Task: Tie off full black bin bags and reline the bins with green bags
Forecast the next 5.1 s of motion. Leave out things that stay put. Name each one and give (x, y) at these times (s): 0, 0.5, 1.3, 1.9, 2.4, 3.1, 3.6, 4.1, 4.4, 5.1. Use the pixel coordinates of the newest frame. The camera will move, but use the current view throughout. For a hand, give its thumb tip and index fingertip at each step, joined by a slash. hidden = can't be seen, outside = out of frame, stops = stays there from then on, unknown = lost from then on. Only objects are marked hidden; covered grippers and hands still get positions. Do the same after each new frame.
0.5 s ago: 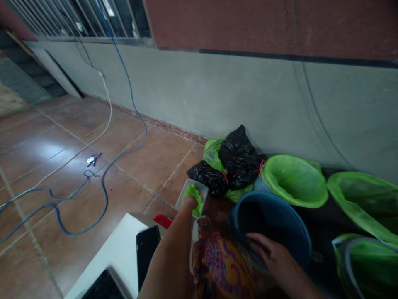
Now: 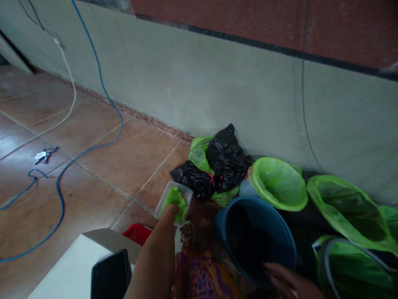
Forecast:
green bin liner: (192, 198) (217, 188) (356, 250) (381, 271) (360, 249) (344, 270) (347, 269) (321, 277) (323, 267) (335, 267)

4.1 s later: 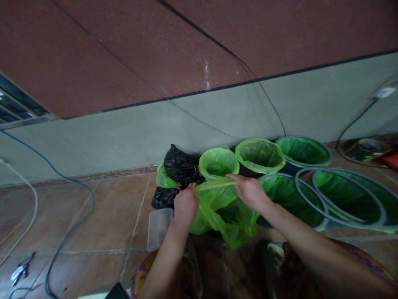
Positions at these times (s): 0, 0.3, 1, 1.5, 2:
green bin liner: (223, 212) (222, 206) (222, 202) (222, 207) (216, 198)
left hand: (193, 193)/(196, 186) (177, 189)/(177, 186) (179, 185)/(183, 181) (186, 190)/(192, 183) (158, 189)/(160, 178)
right hand: (233, 186)/(224, 178) (245, 180)/(237, 173) (241, 194)/(237, 173) (230, 181)/(225, 182) (256, 165)/(251, 165)

